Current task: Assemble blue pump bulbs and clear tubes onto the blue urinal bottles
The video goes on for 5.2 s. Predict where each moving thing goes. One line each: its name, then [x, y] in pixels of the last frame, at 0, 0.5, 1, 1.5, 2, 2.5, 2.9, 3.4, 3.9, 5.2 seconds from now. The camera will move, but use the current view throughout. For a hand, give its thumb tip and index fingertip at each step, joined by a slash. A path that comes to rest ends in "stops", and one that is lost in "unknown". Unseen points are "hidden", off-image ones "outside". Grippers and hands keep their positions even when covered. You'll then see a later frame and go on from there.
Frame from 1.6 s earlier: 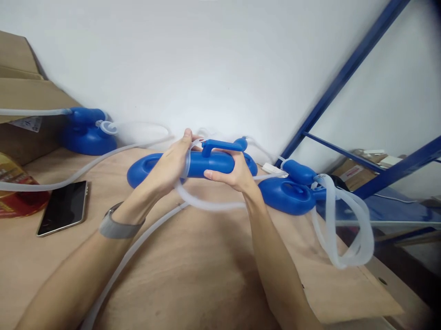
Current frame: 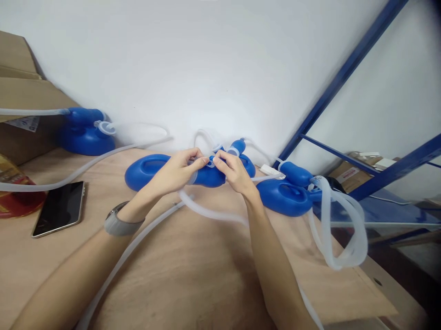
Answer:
blue pump bulb with handle: [209, 174] [207, 175] [210, 173] [236, 185] [225, 185] [220, 180] [212, 179] [197, 179] [243, 168] [239, 173]
long clear tube with cap: [212, 214] [211, 213] [212, 217] [241, 212] [231, 210] [231, 205] [217, 207] [227, 206] [269, 206] [329, 291]
left hand: [211, 156]/[202, 169] [207, 154]/[202, 158] [210, 159]/[213, 164] [196, 199]/[180, 195] [178, 186]/[179, 184] [141, 146]/[140, 141] [165, 161]/[163, 164] [176, 167]/[174, 170] [176, 161]/[181, 160] [197, 170]/[197, 170]
right hand: [208, 160]/[219, 168] [210, 160]/[217, 166] [214, 158]/[220, 167] [230, 168]/[234, 172] [223, 171]/[223, 170] [219, 179]/[221, 167] [198, 191]/[210, 175] [203, 186]/[201, 177] [256, 161]/[250, 155] [241, 184]/[246, 165]

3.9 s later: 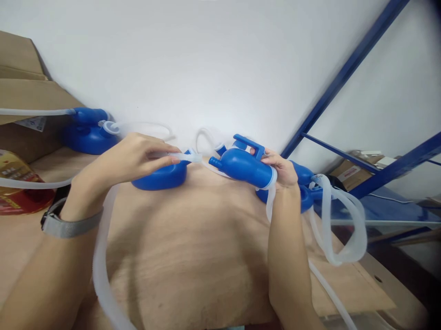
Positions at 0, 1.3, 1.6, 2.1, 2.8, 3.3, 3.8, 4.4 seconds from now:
blue pump bulb with handle: [245, 166] [241, 170] [237, 170] [234, 172] [244, 169] [248, 167] [254, 169] [257, 173]
long clear tube with cap: [270, 202] [327, 278] [325, 279] [320, 294] [320, 280] [327, 287] [325, 269] [319, 265]
left hand: [182, 159]/[185, 159] [202, 168]/[200, 168] [202, 166]/[194, 175] [206, 171]/[200, 181] [211, 171]/[213, 163] [212, 173]/[202, 186] [224, 175]/[211, 192] [231, 177]/[222, 196]
right hand: [258, 159]/[252, 154] [244, 181]/[248, 162] [243, 185]/[245, 169] [241, 182]/[243, 167] [246, 163]/[250, 158] [258, 166]/[257, 161] [261, 161]/[270, 162] [271, 160]/[278, 166]

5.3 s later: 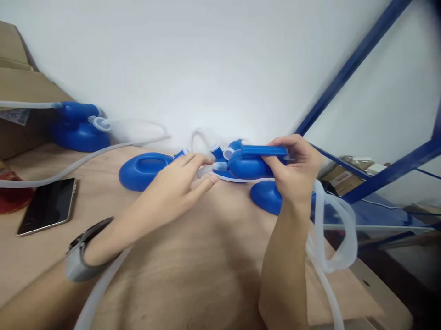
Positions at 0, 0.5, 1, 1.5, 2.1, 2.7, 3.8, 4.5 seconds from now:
blue pump bulb with handle: [254, 162] [269, 154] [266, 157] [256, 171] [240, 170] [235, 164] [227, 170] [151, 132]
long clear tube with cap: [327, 289] [320, 290] [323, 304] [328, 295] [327, 284] [311, 270] [316, 291] [234, 209]
left hand: [219, 176]/[215, 169] [209, 187]/[200, 171] [205, 158]/[210, 172] [221, 181]/[210, 201] [222, 181]/[211, 198] [214, 172]/[206, 185] [208, 179]/[208, 173] [129, 133]/[130, 127]
right hand: [263, 148]/[268, 149] [285, 138]/[292, 139] [276, 142]/[286, 142] [263, 159]/[267, 159] [247, 160]/[243, 159] [245, 153]/[240, 150] [237, 158]/[236, 141] [212, 185]/[208, 163]

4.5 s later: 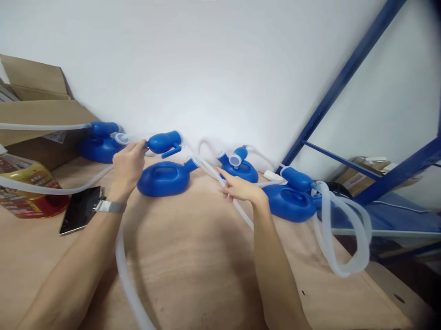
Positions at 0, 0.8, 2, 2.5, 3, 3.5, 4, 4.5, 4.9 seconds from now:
blue pump bulb with handle: [164, 143] [149, 138] [195, 157] [187, 164] [193, 175] [194, 178] [206, 182] [167, 199] [170, 203]
long clear tube with cap: [241, 212] [176, 247] [175, 239] [171, 238] [179, 232] [184, 232] [180, 242] [171, 261] [178, 257]
left hand: [147, 145]/[147, 140] [136, 148]/[135, 144] [194, 163]/[190, 147] [188, 177]/[184, 155] [197, 185]/[194, 167] [198, 186]/[193, 171] [210, 181]/[203, 175] [170, 194]/[165, 192] [167, 195]/[158, 177]
right hand: [220, 189]/[215, 169] [189, 200]/[198, 176] [209, 156]/[209, 140] [200, 177]/[202, 143] [206, 157]/[201, 164] [201, 163]/[201, 168] [209, 162]/[214, 167] [202, 188]/[201, 178] [182, 165]/[184, 158]

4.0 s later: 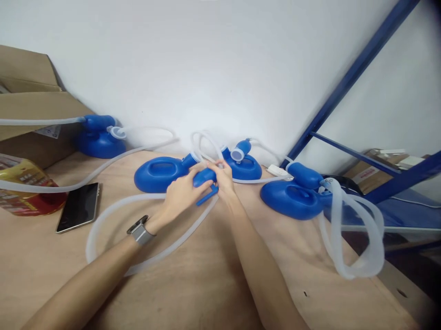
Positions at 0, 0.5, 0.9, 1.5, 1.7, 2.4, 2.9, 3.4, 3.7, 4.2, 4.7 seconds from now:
blue urinal bottle: [161, 175] [161, 175] [161, 175] [157, 180] [156, 181] [151, 181] [150, 180] [150, 180] [150, 179] [146, 185] [145, 185]
blue pump bulb with handle: [205, 180] [165, 197] [168, 201] [174, 209] [173, 210] [169, 207] [162, 205] [162, 205] [164, 206] [171, 212] [167, 204]
long clear tube with cap: [176, 245] [169, 261] [176, 257] [176, 257] [176, 257] [176, 257] [172, 260] [168, 257] [168, 257] [167, 259] [172, 260]
left hand: [209, 179]/[202, 172] [168, 192]/[163, 189] [165, 193]/[155, 174] [171, 198]/[162, 178] [169, 198]/[162, 180] [164, 197]/[155, 180] [155, 192]/[150, 180] [155, 192]/[151, 180] [157, 193]/[151, 180] [165, 200]/[155, 184] [158, 194]/[154, 187]
right hand: [208, 158]/[214, 164] [201, 185]/[201, 174] [180, 161]/[182, 153] [179, 165]/[180, 170] [182, 145]/[182, 147] [214, 146]/[213, 145] [187, 185]/[184, 165] [204, 155]/[202, 150] [188, 154]/[188, 155] [176, 148]/[178, 157] [168, 169]/[174, 153]

